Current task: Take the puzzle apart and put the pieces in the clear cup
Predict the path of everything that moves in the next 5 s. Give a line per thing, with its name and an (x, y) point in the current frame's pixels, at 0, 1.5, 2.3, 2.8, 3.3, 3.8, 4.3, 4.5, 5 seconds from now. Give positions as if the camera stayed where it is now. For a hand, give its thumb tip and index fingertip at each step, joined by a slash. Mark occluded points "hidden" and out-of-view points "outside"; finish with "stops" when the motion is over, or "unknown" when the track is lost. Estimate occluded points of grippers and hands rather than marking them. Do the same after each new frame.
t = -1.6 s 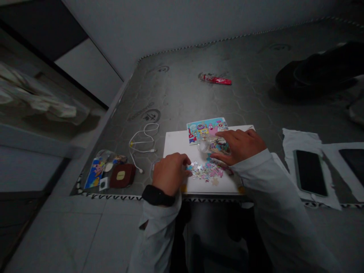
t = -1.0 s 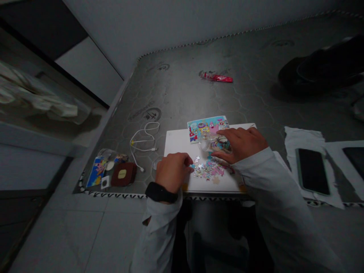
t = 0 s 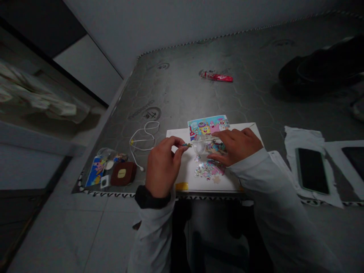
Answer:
clear plastic cup: (209, 147) (224, 143) (224, 142) (223, 140) (223, 141) (221, 142) (217, 144) (212, 148) (220, 142)
small glossy puzzle piece: hidden hidden hidden (201, 166) (201, 167) (200, 167) (194, 149) (200, 148) hidden
left hand: (186, 148)/(185, 147) (194, 160)/(198, 155) (194, 161)/(191, 158) (199, 167)/(199, 160) (201, 173)/(199, 165) (199, 171)/(200, 168) (195, 149)/(193, 148) (200, 150)/(199, 147) (198, 179)/(202, 161)
right hand: (210, 155)/(215, 135) (219, 149)/(226, 131) (218, 148)/(224, 131) (217, 148)/(224, 131) (217, 148)/(225, 130) (216, 149)/(222, 131) (214, 152)/(218, 133) (210, 155)/(213, 134) (215, 150)/(221, 131)

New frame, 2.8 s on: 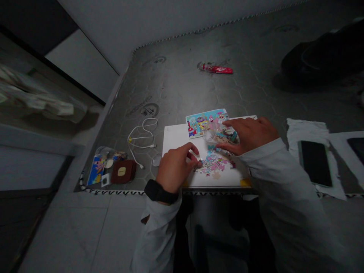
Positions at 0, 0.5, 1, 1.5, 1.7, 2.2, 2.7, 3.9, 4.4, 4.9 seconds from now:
clear plastic cup: (222, 136) (222, 137) (220, 137) (216, 140) (210, 144) (219, 137) stops
small glossy puzzle piece: (200, 162) (200, 163) (199, 164) (192, 146) (198, 144) hidden hidden hidden hidden hidden
left hand: (198, 164)/(198, 157) (200, 169)/(198, 161) (198, 168)/(199, 164) (193, 145)/(190, 144) (198, 146)/(197, 144) (197, 175)/(201, 158) (198, 168)/(199, 156) (200, 159)/(199, 156) (192, 163)/(192, 162) (192, 172)/(192, 163)
right hand: (216, 144)/(223, 126) (216, 143)/(223, 124) (215, 144)/(221, 126) (213, 148)/(217, 128) (209, 151)/(211, 130) (214, 146)/(220, 126) stops

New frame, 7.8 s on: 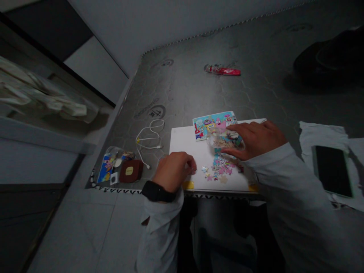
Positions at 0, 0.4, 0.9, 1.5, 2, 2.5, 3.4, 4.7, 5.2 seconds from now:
clear plastic cup: (226, 140) (227, 140) (228, 139) (229, 138) (229, 138) (229, 138) (229, 139) (235, 135) (235, 136)
small dark puzzle piece: (194, 169) (196, 169) (197, 169) (202, 168) hidden hidden hidden hidden hidden
left hand: (191, 171)/(193, 170) (194, 169)/(197, 168) (195, 172)/(197, 167) (202, 171)/(205, 167) (206, 180)/(213, 171) (207, 178)/(209, 177) (206, 178)/(207, 174) (216, 169)/(218, 158) (215, 165)/(214, 160)
right hand: (221, 147)/(228, 127) (222, 147)/(229, 127) (224, 147)/(231, 126) (223, 146)/(231, 126) (224, 146)/(228, 126) (223, 146)/(230, 127) (222, 146)/(230, 127) (230, 142)/(237, 124) (230, 144)/(237, 124)

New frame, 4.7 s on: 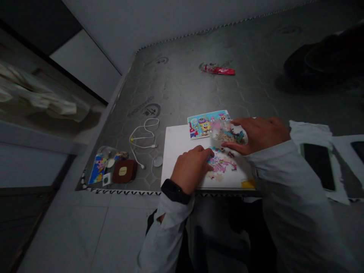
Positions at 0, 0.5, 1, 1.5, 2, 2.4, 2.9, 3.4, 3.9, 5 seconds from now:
clear plastic cup: (229, 134) (229, 135) (227, 136) (217, 141) (229, 135) (229, 135) (229, 135) (228, 136) stops
small pink puzzle piece: hidden (210, 162) (200, 149) hidden hidden hidden hidden hidden hidden hidden
left hand: (211, 168)/(213, 157) (210, 164)/(209, 159) (200, 151)/(201, 149) (197, 142)/(199, 132) (211, 179)/(212, 165) (207, 166)/(207, 165) (198, 167)/(203, 163) (201, 168)/(202, 165) (210, 170)/(209, 168) (199, 167)/(202, 167)
right hand: (225, 141)/(231, 123) (224, 143)/(231, 124) (223, 143)/(229, 124) (214, 150)/(219, 128) (223, 144)/(231, 124) stops

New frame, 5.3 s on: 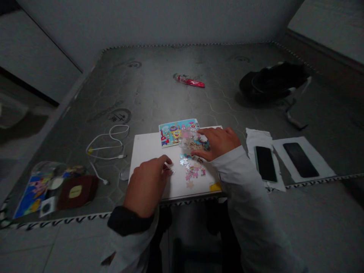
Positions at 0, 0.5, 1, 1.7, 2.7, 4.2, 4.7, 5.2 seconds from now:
small pink puzzle piece: (170, 168) (170, 176) (171, 174) (167, 159) hidden hidden hidden hidden
small blue puzzle piece: hidden hidden hidden hidden (184, 158) (177, 164) (180, 168) (183, 167)
left hand: (168, 171)/(171, 166) (170, 177)/(171, 175) (169, 175)/(169, 173) (169, 160)/(166, 159) (186, 161)/(184, 155) (179, 169)/(177, 159) (181, 170)/(177, 167) (186, 172)/(182, 166)

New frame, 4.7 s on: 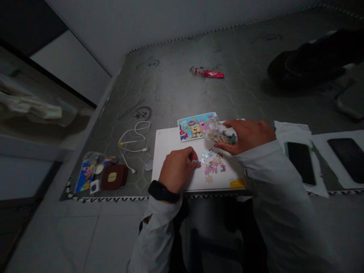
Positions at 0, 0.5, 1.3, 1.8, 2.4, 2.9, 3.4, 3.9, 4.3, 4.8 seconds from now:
clear plastic cup: (221, 135) (222, 134) (222, 134) (223, 134) (223, 134) (223, 134) (215, 138) (209, 144) (210, 143) (219, 131)
small blue puzzle piece: (198, 162) (201, 161) hidden hidden (206, 154) (206, 156) (195, 138) (197, 144) hidden hidden
left hand: (199, 164)/(196, 161) (205, 166)/(201, 160) (201, 168)/(200, 163) (199, 167)/(199, 164) (207, 160)/(207, 153) (205, 159)/(205, 156) (195, 143)/(193, 139) (196, 149)/(197, 141) (199, 143)/(194, 137) (188, 138)/(188, 133)
right hand: (215, 143)/(223, 126) (216, 142)/(223, 126) (217, 143)/(224, 126) (216, 143)/(223, 126) (217, 143)/(223, 126) (218, 144)/(224, 126) (212, 147)/(217, 127) (206, 154)/(207, 132) (207, 153)/(209, 131) (212, 145)/(220, 123)

